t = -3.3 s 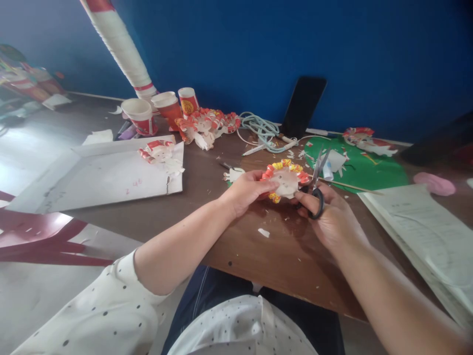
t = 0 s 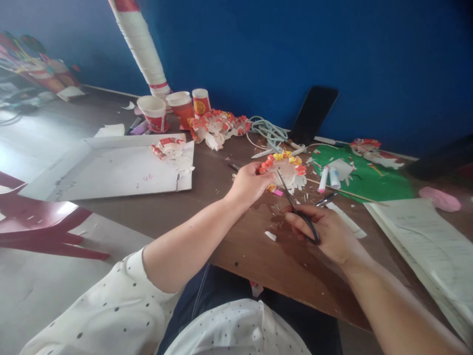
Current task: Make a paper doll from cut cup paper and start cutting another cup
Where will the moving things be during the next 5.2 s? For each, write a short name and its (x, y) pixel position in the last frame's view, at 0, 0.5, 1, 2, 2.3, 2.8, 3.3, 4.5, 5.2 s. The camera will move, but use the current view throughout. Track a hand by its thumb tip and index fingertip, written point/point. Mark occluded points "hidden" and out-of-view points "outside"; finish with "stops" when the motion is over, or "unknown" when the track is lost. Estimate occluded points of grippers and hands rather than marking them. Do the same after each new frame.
black-handled scissors: (295, 209) (295, 208) (299, 208) (303, 209) (303, 208) (301, 203) stops
left hand: (275, 175)/(274, 172) (275, 175)/(273, 173) (278, 176)/(276, 173) (281, 179)/(279, 174) (287, 183)/(282, 177) (290, 176)/(286, 170) (290, 178)/(288, 175) (291, 182)/(291, 186) (290, 181)/(290, 185)
right hand: (285, 216)/(282, 218) (286, 216)/(281, 214) (287, 217)/(283, 212) (292, 219)/(286, 213) (293, 217)/(288, 211) (289, 211)/(285, 203) (286, 208)/(283, 200) stops

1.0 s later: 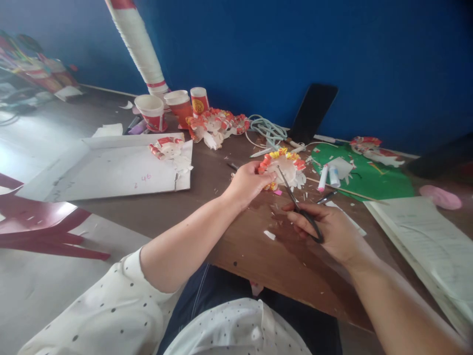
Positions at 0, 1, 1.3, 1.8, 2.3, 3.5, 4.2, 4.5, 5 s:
black-handled scissors: (298, 207) (302, 208) (303, 206) (300, 202) (299, 200) (299, 200) stops
left hand: (277, 175)/(275, 172) (280, 178)/(278, 173) (286, 182)/(281, 176) (289, 175)/(285, 169) (289, 177)/(287, 174) (290, 181)/(290, 184) stops
right hand: (286, 216)/(283, 211) (291, 218)/(286, 212) (292, 216)/(287, 210) (288, 210)/(284, 201) (286, 207)/(282, 199) (285, 208)/(285, 196) (286, 208)/(284, 197) stops

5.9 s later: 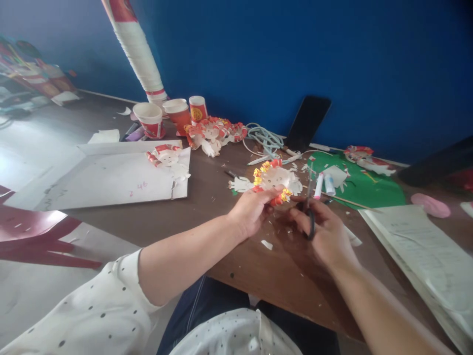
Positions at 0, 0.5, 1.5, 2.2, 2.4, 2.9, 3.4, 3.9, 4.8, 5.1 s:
paper doll head with red and yellow curls: (274, 180) (287, 192) (275, 187) (269, 176) (265, 174) (266, 168) (265, 172) (263, 174) (275, 160) (272, 163)
black-handled scissors: (308, 206) (327, 200) (323, 200) (315, 208) (313, 210) (292, 218) (277, 229) (270, 228) stops
left hand: (284, 187)/(280, 188) (299, 201)/(293, 202) (286, 187)/(282, 187) (275, 184)/(272, 173) (267, 179)/(266, 169) (264, 174)/(263, 164) (262, 177)/(262, 172) (262, 177)/(262, 172) (271, 164)/(269, 158) (268, 165)/(265, 160)
right hand: (289, 210)/(291, 199) (306, 201)/(313, 191) (304, 203)/(308, 194) (294, 215)/(308, 200) (296, 218)/(302, 203) (294, 228)/(298, 225) (281, 240)/(280, 235) (286, 228)/(283, 226) (355, 171)/(348, 172) (354, 175)/(347, 179)

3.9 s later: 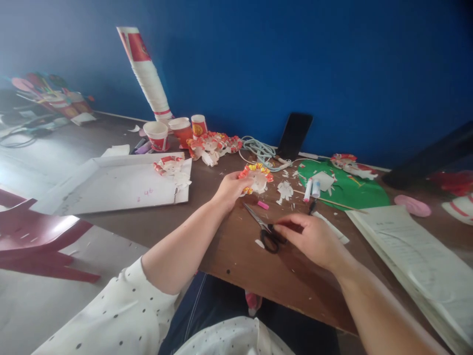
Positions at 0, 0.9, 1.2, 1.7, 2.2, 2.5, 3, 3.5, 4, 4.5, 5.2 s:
paper doll head with red and yellow curls: (256, 179) (267, 167) (265, 170) (273, 174) (271, 171) (272, 172) (272, 172) (274, 172) stops
white glue pen: (333, 229) (333, 229) (333, 229) (333, 229) (333, 229) (333, 229) (333, 229) (333, 229) (333, 229) (316, 207) (290, 174)
left hand: (254, 182)/(256, 178) (263, 170)/(261, 166) (261, 172)/(259, 167) (266, 177)/(271, 168) (266, 174)/(265, 171) (267, 174)/(268, 171) (267, 175)/(268, 173) (267, 174)/(266, 170) (268, 173)/(267, 169) (271, 171)/(268, 168) (276, 168)/(274, 168)
right hand: (277, 226)/(275, 226) (335, 174)/(331, 176) (337, 179)/(333, 182) (335, 180)/(330, 187) (331, 182)/(328, 186) (330, 182)/(326, 187) (324, 183)/(321, 186) (305, 181)/(301, 184) (318, 182)/(316, 185) unknown

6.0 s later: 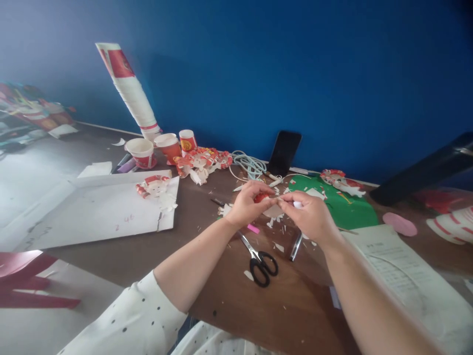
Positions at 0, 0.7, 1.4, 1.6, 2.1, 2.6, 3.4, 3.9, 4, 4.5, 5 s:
paper doll head with red and yellow curls: (269, 203) (265, 202) (268, 206) (267, 206) (268, 209) (269, 211) stops
white glue pen: (293, 203) (305, 198) (302, 194) (294, 197) (295, 201) (290, 201) (288, 202) (289, 202) (288, 203) (291, 202) (292, 202)
left hand: (277, 200)/(274, 192) (264, 190)/(261, 191) (269, 192)/(267, 194) (268, 192)/(266, 194) (269, 195)/(270, 196) (271, 198)/(272, 199) stops
right hand: (280, 200)/(276, 201) (310, 191)/(312, 186) (307, 198)/(298, 178) (291, 202)/(286, 185) (282, 200)/(283, 191) (279, 201)/(281, 193) (278, 202)/(279, 195) (278, 203)/(280, 196) (279, 202)/(279, 195) (281, 201)/(282, 195) (282, 201)/(284, 194)

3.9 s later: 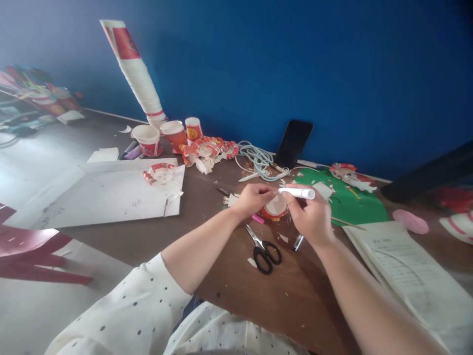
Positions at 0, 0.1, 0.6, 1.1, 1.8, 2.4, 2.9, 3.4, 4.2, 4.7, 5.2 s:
paper doll head with red and yellow curls: (275, 204) (276, 204) (276, 204) (277, 203) (277, 204) (276, 205) (276, 204) (276, 203) (276, 204) (265, 192) (263, 192)
white glue pen: (298, 192) (297, 193) (301, 192) (302, 192) (308, 192) (301, 193) (305, 192) (305, 194) (304, 194) (323, 190) (316, 238)
left hand: (278, 191)/(279, 193) (278, 191)/(278, 193) (277, 190)/(278, 193) (279, 190)/(279, 193) (278, 190)/(278, 193) (278, 190)/(278, 193) (277, 189)/(277, 192) (277, 189)/(277, 192) (278, 189)/(278, 193) (264, 179)/(264, 181) (263, 179)/(261, 180)
right hand: (286, 193)/(288, 186) (286, 193)/(287, 185) (288, 192)/(290, 186) (290, 192)/(292, 185) (294, 192)/(296, 185) (288, 193)/(290, 186) (292, 191)/(294, 185) (290, 192)/(293, 185) (290, 193)/(292, 186) (311, 192)/(314, 178) (311, 243)/(309, 223)

